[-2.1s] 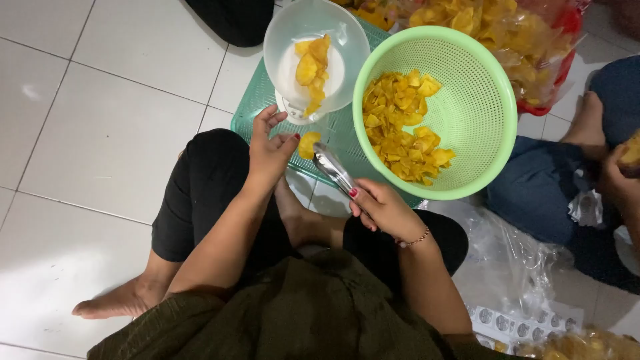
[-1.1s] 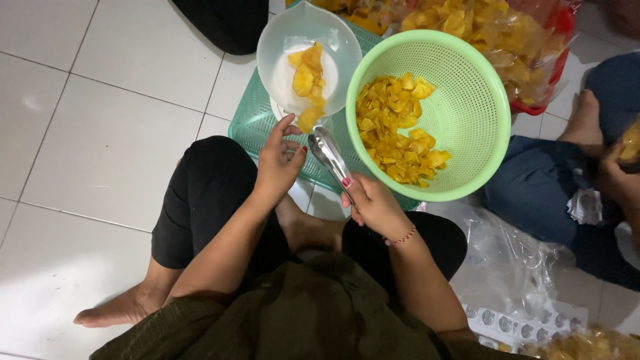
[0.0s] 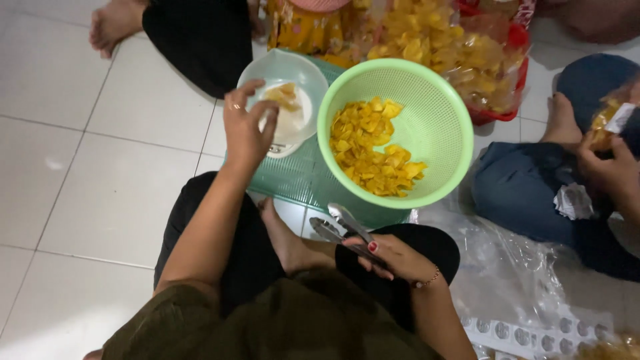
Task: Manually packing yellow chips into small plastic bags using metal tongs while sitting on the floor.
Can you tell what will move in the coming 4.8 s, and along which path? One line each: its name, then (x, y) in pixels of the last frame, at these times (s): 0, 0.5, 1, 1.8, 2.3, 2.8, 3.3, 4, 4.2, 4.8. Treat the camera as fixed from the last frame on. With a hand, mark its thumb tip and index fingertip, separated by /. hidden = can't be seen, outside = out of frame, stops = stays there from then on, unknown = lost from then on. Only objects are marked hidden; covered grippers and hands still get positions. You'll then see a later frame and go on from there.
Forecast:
metal tongs: (352, 238) (437, 220) outside (586, 66) (548, 73) hidden hidden (529, 216) (455, 221) (441, 209)
small clear plastic bag: (283, 100) (383, 90) (518, 207) (508, 92) (493, 77) hidden hidden hidden hidden hidden
small clear plastic bag: hidden hidden hidden hidden hidden hidden hidden (425, 228) (387, 234) (377, 220)
left hand: (275, 108)/(276, 109) (391, 73)/(394, 68) (461, 196)/(477, 180) (351, 184)/(357, 177) (353, 187)/(359, 182) (355, 180)/(362, 180) (352, 188)/(359, 186) (382, 216)/(395, 203) (402, 226)/(407, 194) (376, 225)/(383, 207)
right hand: (373, 242)/(349, 246) (455, 258)/(416, 219) (551, 216)/(553, 212) (545, 80)/(547, 74) (509, 97)/(518, 85) (451, 151)/(452, 157) (438, 166)/(436, 172) (469, 224)/(463, 219) (416, 236)/(408, 225) (400, 222)/(394, 220)

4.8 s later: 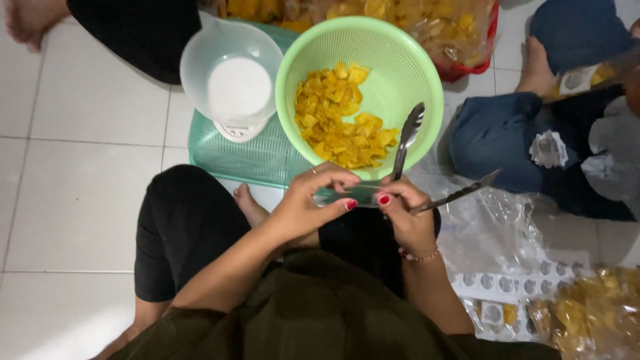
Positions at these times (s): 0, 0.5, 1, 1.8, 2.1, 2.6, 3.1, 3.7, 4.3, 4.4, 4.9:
metal tongs: (420, 180) (379, 184) (383, 186) (367, 200) (392, 197) (363, 186) (358, 184) (353, 188) (340, 218) stops
small clear plastic bag: (355, 197) (350, 205) (355, 203) (349, 202) (355, 192) (333, 179) (326, 176) (326, 178) (327, 160) stops
left hand: (353, 202)/(358, 183) (352, 212)/(346, 212) (353, 219)/(342, 213) (364, 218)/(360, 223) (372, 232)/(355, 210) (369, 243)/(355, 219) (363, 223)/(347, 219) (360, 225)/(346, 228) (329, 179)/(317, 149) (322, 174)/(326, 158) (330, 200)/(332, 158)
right hand: (381, 198)/(375, 196) (358, 216)/(355, 209) (363, 217)/(360, 214) (343, 230)/(344, 237) (357, 220)/(351, 194) (350, 224)/(352, 218) (343, 228)/(340, 222) (346, 226)/(343, 222) (335, 238)/(324, 212) (333, 234)/(322, 208) (336, 233)/(330, 208)

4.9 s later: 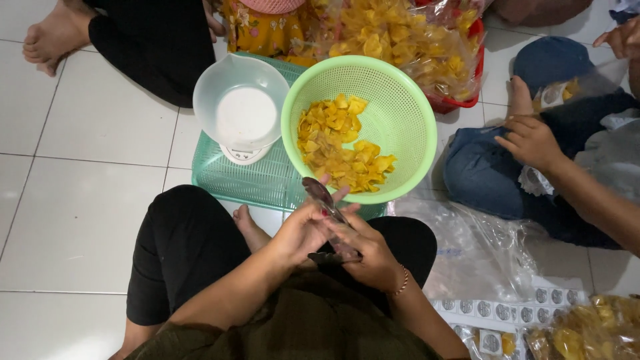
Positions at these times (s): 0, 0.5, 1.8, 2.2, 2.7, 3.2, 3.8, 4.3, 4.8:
metal tongs: (333, 227) (355, 212) (366, 205) (374, 199) (358, 199) (355, 204) (349, 203) stops
small clear plastic bag: (325, 180) (323, 175) (330, 152) (337, 152) (337, 155) (329, 155) (335, 163) (334, 160) (326, 157)
left hand: (324, 215)/(325, 177) (330, 193)/(313, 143) (337, 178)/(320, 137) (344, 186)/(330, 142) (349, 182)/(336, 150) (341, 178)/(333, 147) (346, 190)/(329, 149) (339, 179)/(334, 148) (325, 177)/(319, 146)
right hand: (329, 246)/(324, 221) (348, 228)/(345, 202) (356, 221)/(355, 205) (360, 219)/(362, 196) (354, 219)/(349, 196) (352, 225)/(347, 210) (345, 226)/(345, 198) (347, 224)/(348, 193) (342, 226)/(337, 207)

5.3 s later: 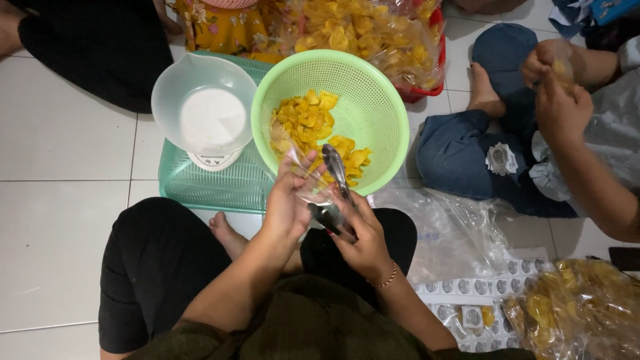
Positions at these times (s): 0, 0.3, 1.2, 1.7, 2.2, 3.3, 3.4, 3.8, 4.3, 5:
metal tongs: (338, 195) (351, 191) (342, 193) (322, 192) (313, 199) (339, 114) (332, 118) (339, 131) (350, 129) (345, 167)
small clear plastic bag: (303, 170) (303, 176) (273, 167) (295, 177) (276, 168) (254, 167) stops
left hand: (304, 182)/(297, 148) (299, 181)/(287, 145) (310, 187)/(283, 143) (310, 196)/(286, 145) (283, 171)/(274, 140) (243, 156)/(253, 135) (244, 155)/(254, 136) (247, 155)/(253, 137) (234, 152)/(245, 135) (229, 153)/(241, 132)
right hand: (326, 227)/(330, 194) (336, 222)/(341, 196) (322, 234)/(321, 207) (309, 228)/(311, 205) (304, 235)/(314, 189) (348, 132)/(356, 120) (340, 131)/(344, 120) (351, 143)/(348, 134) (358, 134)/(365, 138) (351, 169)/(356, 169)

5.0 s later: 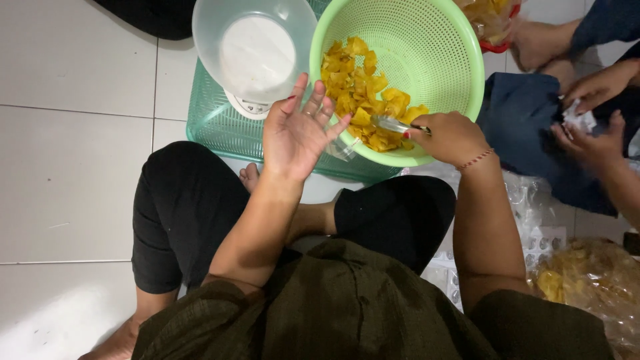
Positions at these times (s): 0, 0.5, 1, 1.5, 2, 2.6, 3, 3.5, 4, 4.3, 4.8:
metal tongs: (402, 127) (444, 143) (398, 149) (425, 143) (396, 122) (429, 161) (405, 163) (399, 153) (382, 150) (373, 148) (397, 158)
small clear plastic bag: (312, 120) (305, 106) (299, 101) (291, 98) (298, 112) (312, 123) (306, 120) (307, 115) (298, 107) (289, 95) (273, 91)
yellow chip: (362, 118) (380, 122) (340, 131) (311, 113) (318, 121) (330, 137) (324, 127) (325, 124) (313, 109) (306, 107) (287, 99)
yellow chip: hidden hidden hidden hidden hidden (372, 150) (349, 158) (344, 147) (328, 132) (318, 124) (297, 111)
left hand: (292, 100)/(302, 76) (290, 105)/(293, 73) (301, 109)/(305, 83) (288, 104)/(293, 76) (290, 102)/(303, 80) (300, 105)/(316, 83) (299, 106)/(316, 83) (300, 107)/(316, 84) (316, 114)/(320, 83) (336, 124)/(335, 91) (313, 115)/(314, 84)
right hand: (411, 130)/(412, 131) (456, 160)/(445, 136) (408, 163)/(414, 136) (432, 160)/(438, 133) (402, 133)/(408, 123) (437, 180)/(438, 148) (417, 173)/(420, 149) (408, 165)/(414, 141) (389, 165)/(396, 138) (380, 163)/(388, 137) (396, 173)/(400, 149)

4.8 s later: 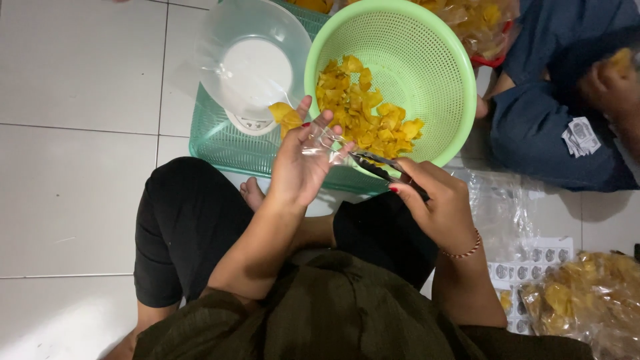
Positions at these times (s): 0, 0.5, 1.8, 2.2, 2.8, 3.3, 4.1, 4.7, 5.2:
metal tongs: (390, 170) (516, 286) (415, 154) (386, 152) (410, 99) (367, 113) (390, 115) (412, 132) (414, 182)
small clear plastic bag: (268, 105) (280, 107) (306, 124) (337, 143) (323, 148) (319, 151) (318, 152) (308, 142) (315, 146)
yellow chip: (282, 112) (289, 113) (306, 113) (328, 127) (305, 126) (307, 134) (303, 130) (288, 123) (303, 128)
yellow chip: (292, 124) (297, 123) (313, 125) (336, 137) (318, 140) (318, 150) (314, 146) (303, 138) (316, 142)
left hand: (308, 128)/(309, 97) (313, 130)/(315, 99) (320, 132)/(333, 105) (334, 139)/(360, 123) (290, 110)/(297, 100) (294, 118)/(298, 109) (291, 120)/(298, 104) (275, 112)/(280, 97) (288, 114)/(297, 99)
right hand: (390, 185)/(393, 161) (487, 323)/(528, 311) (414, 177)/(420, 144) (362, 169)/(383, 144) (410, 125)/(422, 105) (368, 123)/(384, 113) (390, 129)/(402, 119) (410, 147)/(414, 127) (414, 192)/(413, 163)

